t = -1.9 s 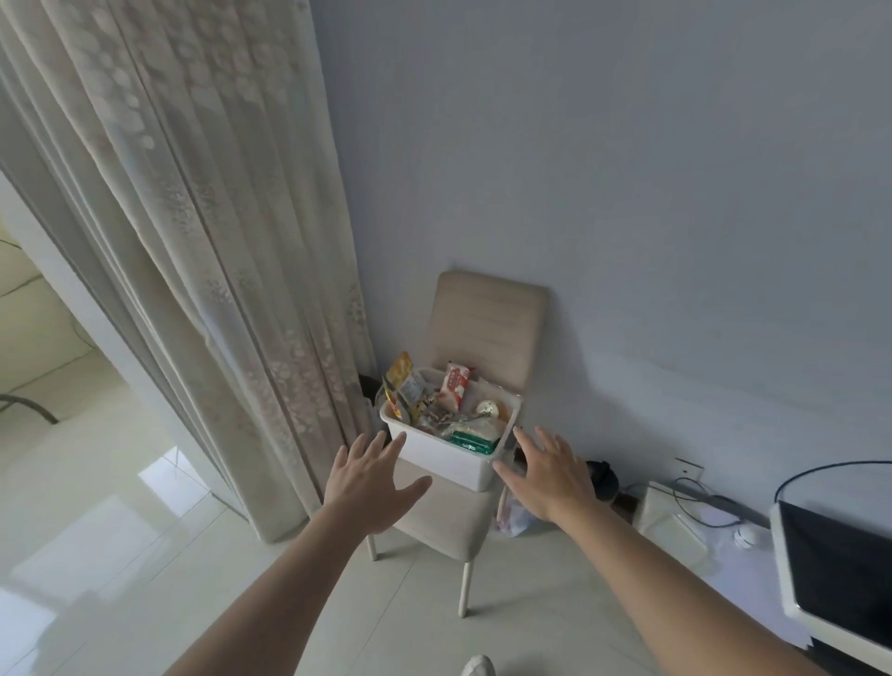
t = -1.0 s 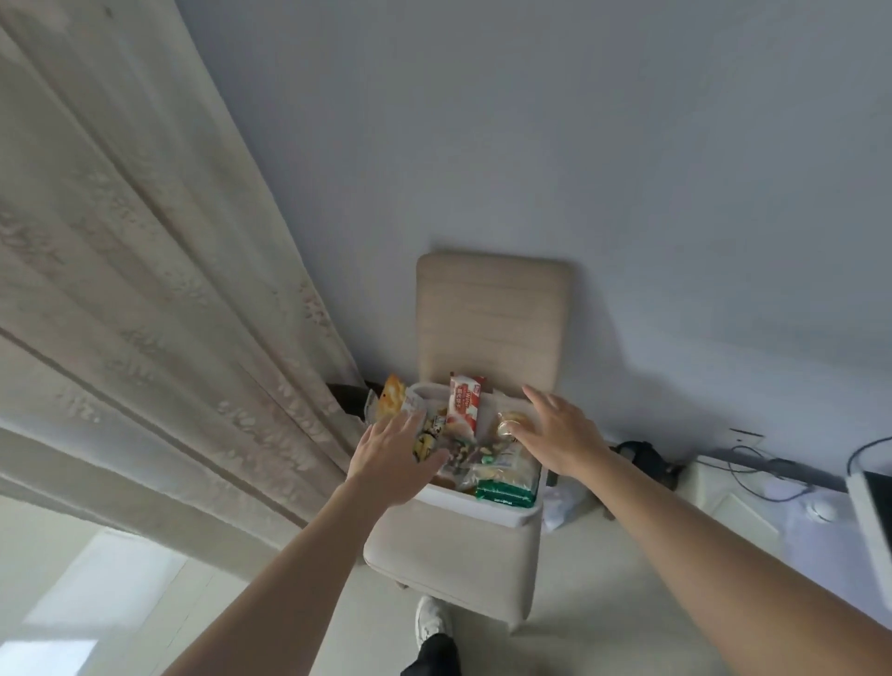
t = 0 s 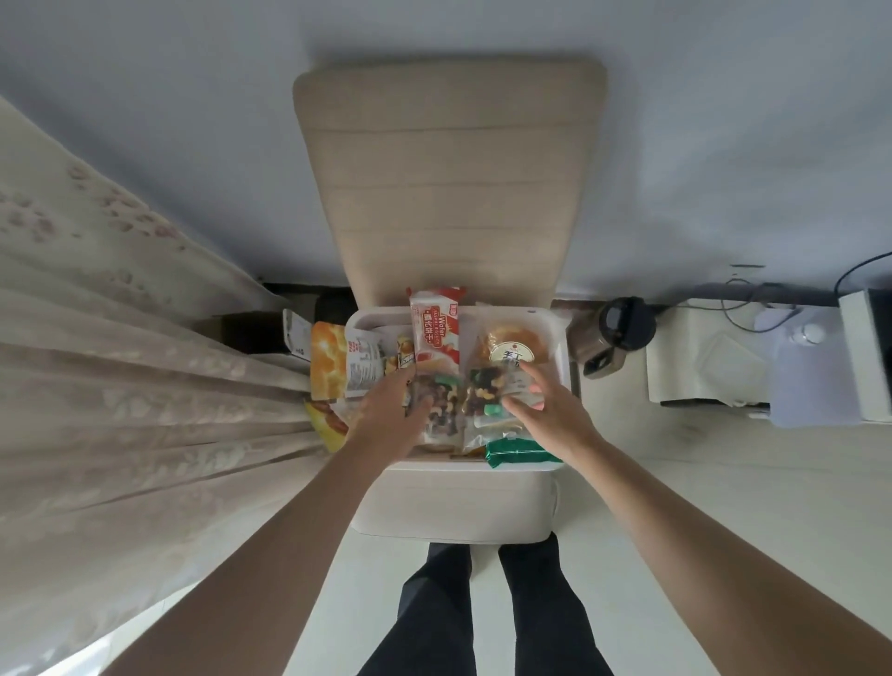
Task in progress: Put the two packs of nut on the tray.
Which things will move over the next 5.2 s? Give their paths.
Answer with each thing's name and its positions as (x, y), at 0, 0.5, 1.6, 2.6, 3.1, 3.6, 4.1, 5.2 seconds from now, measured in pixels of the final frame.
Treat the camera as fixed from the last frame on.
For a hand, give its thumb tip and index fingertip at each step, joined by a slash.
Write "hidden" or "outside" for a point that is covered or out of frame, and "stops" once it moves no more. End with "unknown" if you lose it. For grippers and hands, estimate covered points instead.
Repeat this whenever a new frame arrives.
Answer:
clear pack of mixed nuts: (439, 408) (438, 403) (452, 376) (751, 361) outside hidden hidden hidden
clear pack of mixed nuts: (493, 389) (486, 385) (536, 356) outside outside hidden hidden hidden
left hand: (429, 393)/(419, 363) (443, 404)/(426, 374) (455, 385)/(450, 339) (724, 378)/(818, 303) outside unknown
right hand: (501, 397)/(517, 361) (472, 399)/(488, 365) (528, 391)/(530, 337) outside outside unknown

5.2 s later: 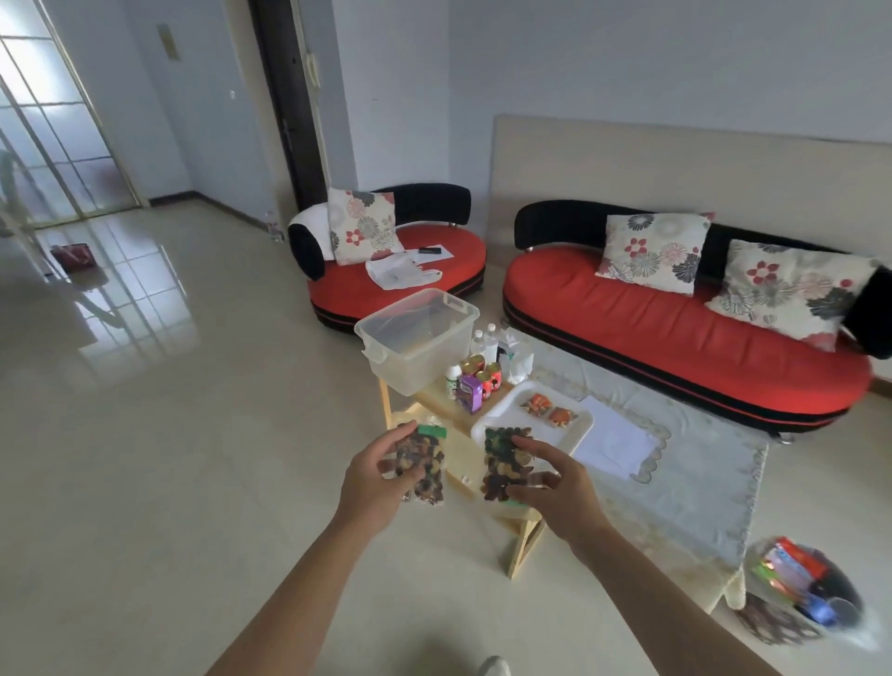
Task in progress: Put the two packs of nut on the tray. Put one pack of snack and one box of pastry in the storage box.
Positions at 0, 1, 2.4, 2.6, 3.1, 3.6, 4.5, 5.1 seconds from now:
clear pack of mixed nuts: (421, 464) (509, 350) (514, 410) (517, 420) (515, 425) (519, 422) (520, 365) hidden
clear pack of mixed nuts: (507, 464) (568, 380) (549, 450) stops
left hand: (421, 468)/(418, 423) (509, 364)/(518, 336) (512, 415)/(523, 400) (515, 425)/(525, 409) (513, 426)/(522, 413) (515, 423)/(518, 408) (580, 348)/(590, 328) (636, 399)/(681, 384)
right hand: (508, 499)/(511, 444) (561, 386)/(574, 359) (542, 442)/(555, 427) (540, 448)/(553, 430) (540, 454)/(553, 439) (548, 439)/(565, 435) (600, 342)/(641, 347) (647, 423)/(709, 446)

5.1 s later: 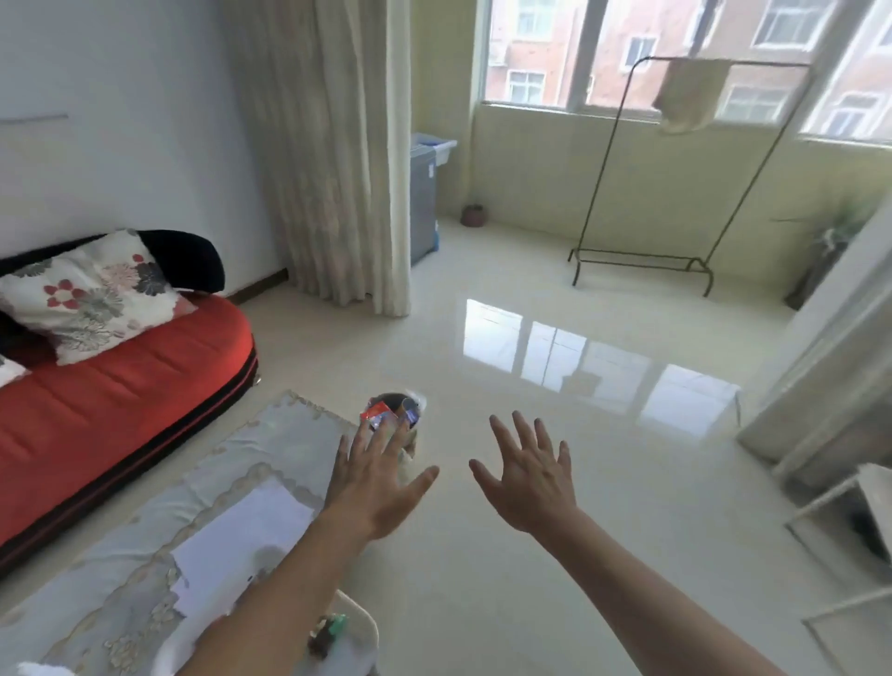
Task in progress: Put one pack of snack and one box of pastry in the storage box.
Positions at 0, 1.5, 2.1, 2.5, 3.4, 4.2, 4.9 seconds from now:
left hand: (432, 461)/(404, 412) outside outside outside outside outside outside
right hand: (472, 457)/(495, 411) outside outside outside outside outside outside

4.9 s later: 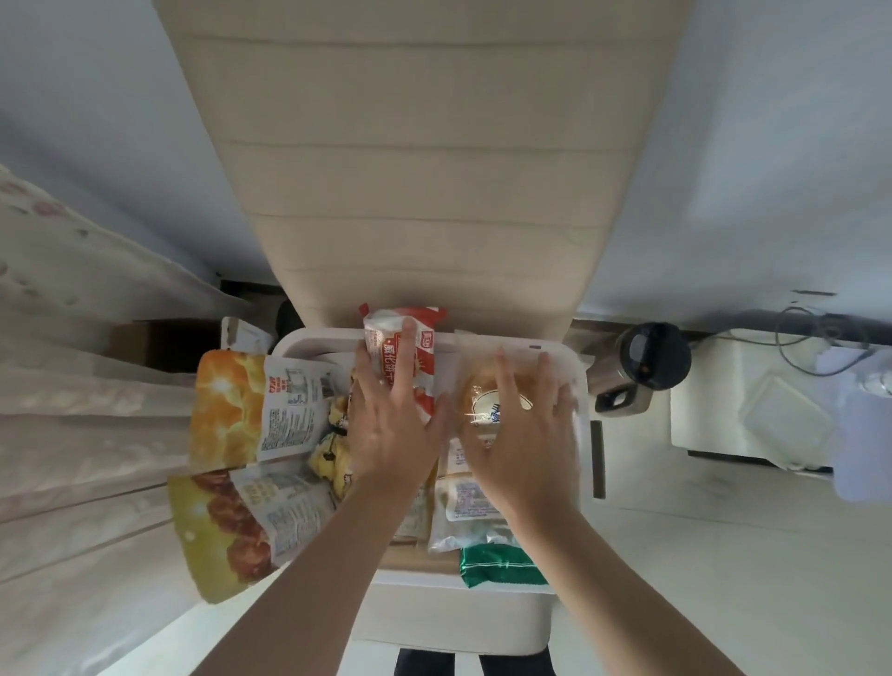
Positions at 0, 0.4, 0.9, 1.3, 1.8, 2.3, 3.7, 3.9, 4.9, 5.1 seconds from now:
red and white snack pack: (401, 360) (407, 360) (413, 364) (408, 362) (387, 336) (407, 249) hidden hidden hidden hidden
round pastry in clear wrapper: (499, 394) (493, 393) (494, 391) (487, 389) (514, 379) outside hidden hidden hidden hidden
left hand: (456, 386)/(404, 322) (448, 398)/(405, 325) (448, 405)/(411, 329) (457, 394)/(406, 324) (432, 397)/(385, 295) unknown
right hand: (464, 408)/(505, 353) (461, 397)/(498, 349) (492, 399)/(502, 361) (504, 400)/(502, 373) (545, 381)/(548, 351) outside unknown

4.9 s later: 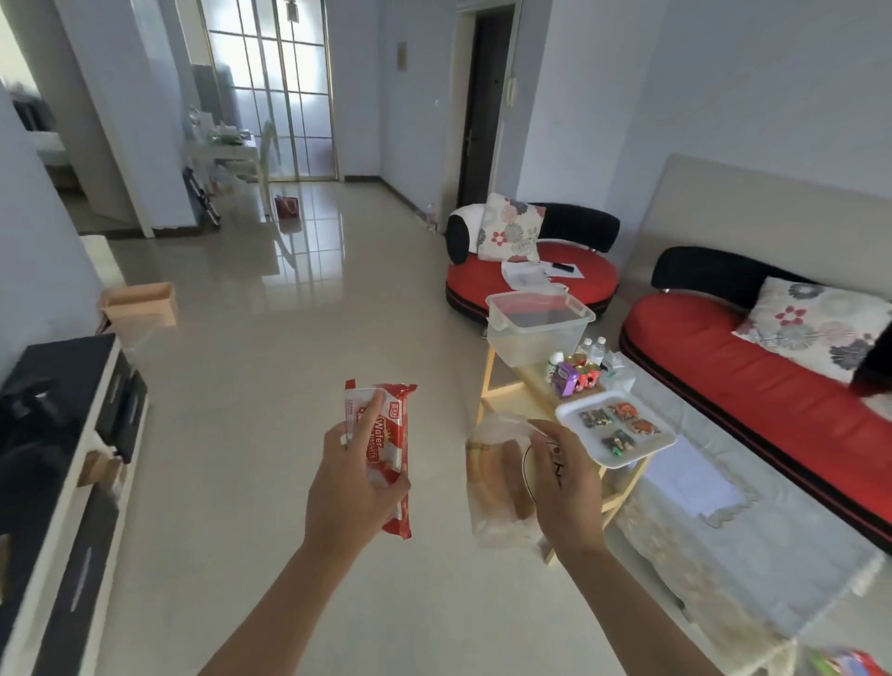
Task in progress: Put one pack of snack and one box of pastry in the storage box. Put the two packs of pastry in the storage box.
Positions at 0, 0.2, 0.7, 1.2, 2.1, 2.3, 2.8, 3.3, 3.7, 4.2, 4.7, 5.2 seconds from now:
red and white snack pack: (382, 446) (376, 383) (402, 329) (460, 261) (495, 228) (507, 232) (525, 258) (525, 265) (525, 263) (513, 261) stops
round pastry in clear wrapper: (505, 478) (496, 439) (497, 391) (521, 328) (535, 294) (537, 295) (533, 325) (530, 330) (523, 337) stops
left hand: (414, 467)/(374, 395) (407, 415)/(375, 344) (423, 364)/(406, 306) (471, 292)/(459, 246) (503, 260)/(509, 227) (514, 262)/(526, 233) (527, 283)/(541, 262) (527, 289)/(543, 272) (534, 280)/(542, 276) (530, 276)/(541, 270) (541, 272)/(560, 262) (561, 279)/(589, 269)
right hand: (537, 440)/(529, 425) (525, 395)/(516, 375) (519, 350)/(513, 332) (544, 287)/(538, 277) (546, 249)/(546, 251) (548, 248)/(548, 253) (551, 279)/(550, 284) (548, 284)/(546, 289) (539, 285)/(550, 294) (535, 280)/(559, 286) (547, 272)/(572, 279) (568, 285)/(596, 296)

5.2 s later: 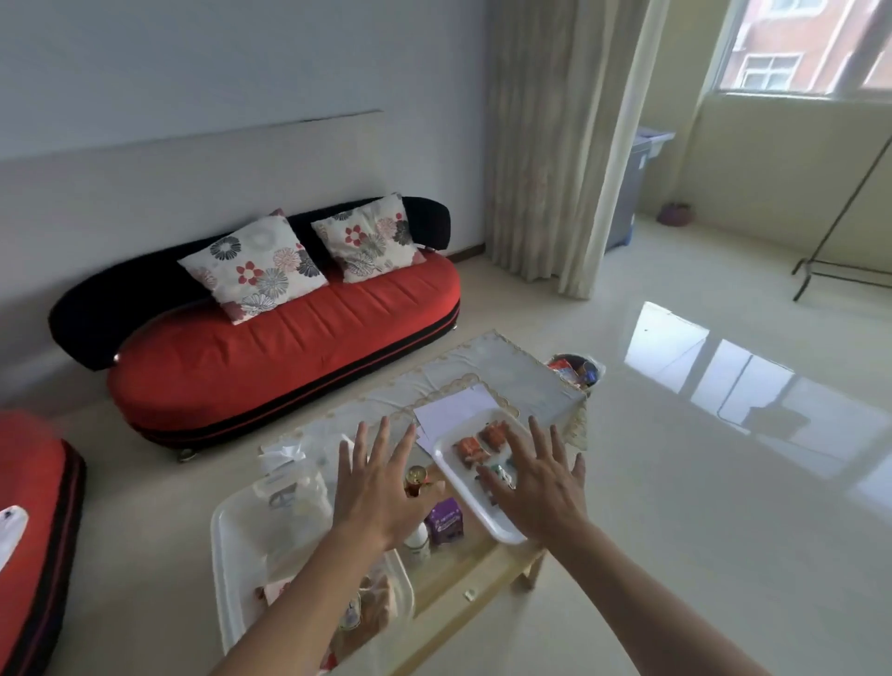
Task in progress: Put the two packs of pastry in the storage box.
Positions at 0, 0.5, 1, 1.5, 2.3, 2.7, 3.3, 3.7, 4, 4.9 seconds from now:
left hand: (441, 475)/(412, 416) (755, 459)/(721, 387) outside outside outside outside outside outside outside outside
right hand: (480, 462)/(506, 417) (817, 456)/(853, 411) outside outside outside outside outside outside outside outside

